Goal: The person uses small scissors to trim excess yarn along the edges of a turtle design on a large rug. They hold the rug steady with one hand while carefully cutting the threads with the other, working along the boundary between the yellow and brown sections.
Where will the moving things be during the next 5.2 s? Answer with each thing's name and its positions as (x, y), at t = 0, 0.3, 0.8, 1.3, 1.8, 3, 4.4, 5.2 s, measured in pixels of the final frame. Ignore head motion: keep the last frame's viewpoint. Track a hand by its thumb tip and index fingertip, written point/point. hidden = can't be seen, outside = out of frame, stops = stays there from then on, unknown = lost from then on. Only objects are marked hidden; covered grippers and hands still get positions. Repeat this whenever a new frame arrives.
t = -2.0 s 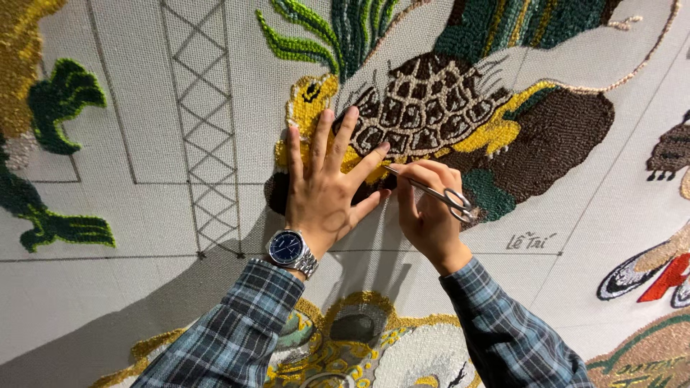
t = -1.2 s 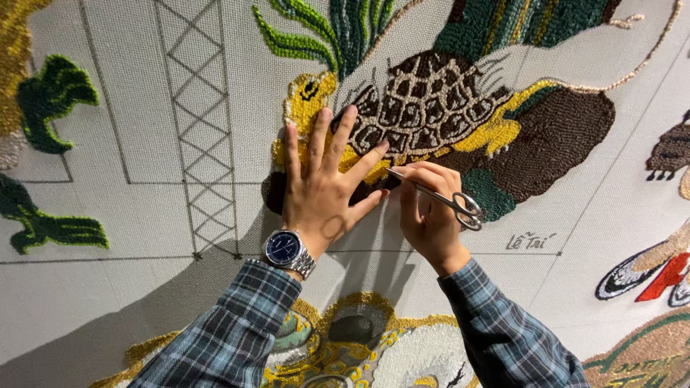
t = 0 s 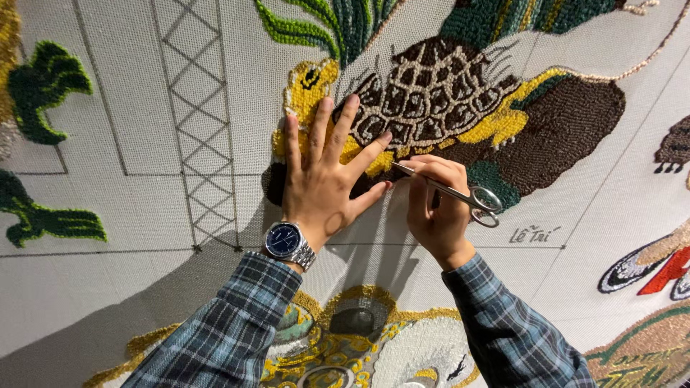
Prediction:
small silver scissors: (453, 193) (441, 187) (445, 192) (446, 193) (443, 189) (437, 193) (449, 193) (448, 192)

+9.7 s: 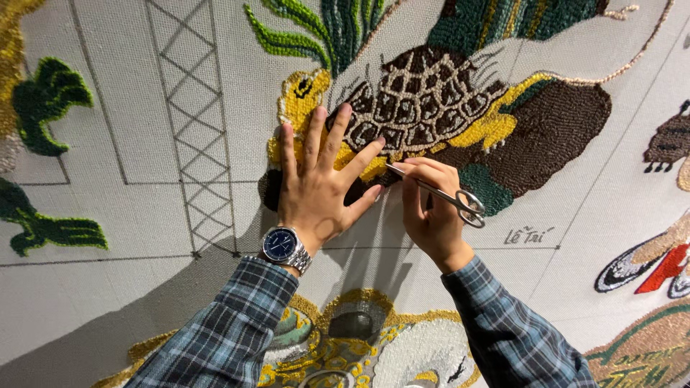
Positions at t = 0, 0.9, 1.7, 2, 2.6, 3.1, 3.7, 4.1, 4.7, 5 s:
small silver scissors: (441, 194) (441, 212) (435, 206) (419, 201) (428, 202) (424, 202) (426, 201) (426, 200) (419, 200) (428, 200)
left hand: (380, 187)/(380, 140) (382, 189)/(371, 133) stops
right hand: (404, 175)/(404, 167) (406, 191)/(409, 185) (397, 187)/(401, 183) (390, 184)/(390, 174) stops

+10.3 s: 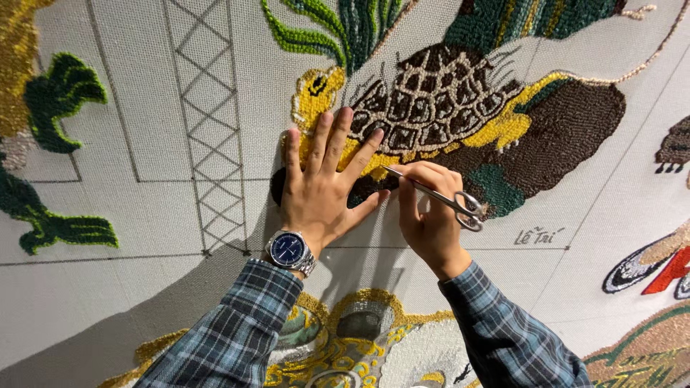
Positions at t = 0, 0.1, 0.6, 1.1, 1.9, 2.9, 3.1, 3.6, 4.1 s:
small silver scissors: (440, 197) (443, 199) (437, 195) (447, 195) (436, 192) (436, 181) (438, 182) (433, 172) (437, 167)
left hand: (386, 195)/(380, 133) (387, 194)/(380, 133) (385, 193)/(380, 133) (385, 196)/(380, 134) (388, 196)/(381, 133) (388, 194)/(369, 124) stops
right hand: (403, 178)/(405, 170) (405, 179)/(407, 171) (405, 177)/(407, 170) (409, 175)/(414, 169) (400, 172)/(403, 165) (397, 165)/(399, 157) (400, 167)/(401, 160) (394, 162)/(397, 154) (397, 158)/(397, 152)

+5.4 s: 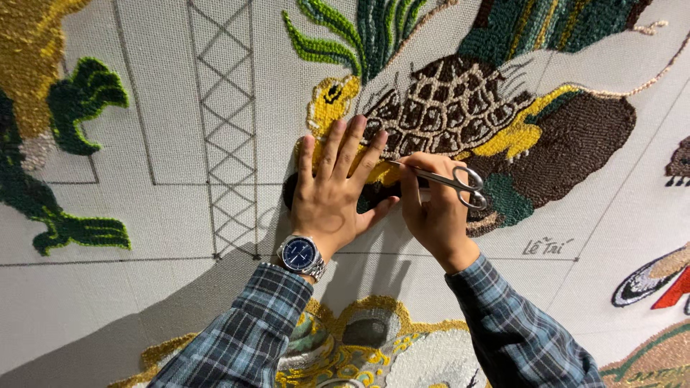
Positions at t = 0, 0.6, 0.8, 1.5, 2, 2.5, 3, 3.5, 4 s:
small silver scissors: (442, 180) (440, 186) (452, 189) (447, 181) (439, 179) (452, 185) stops

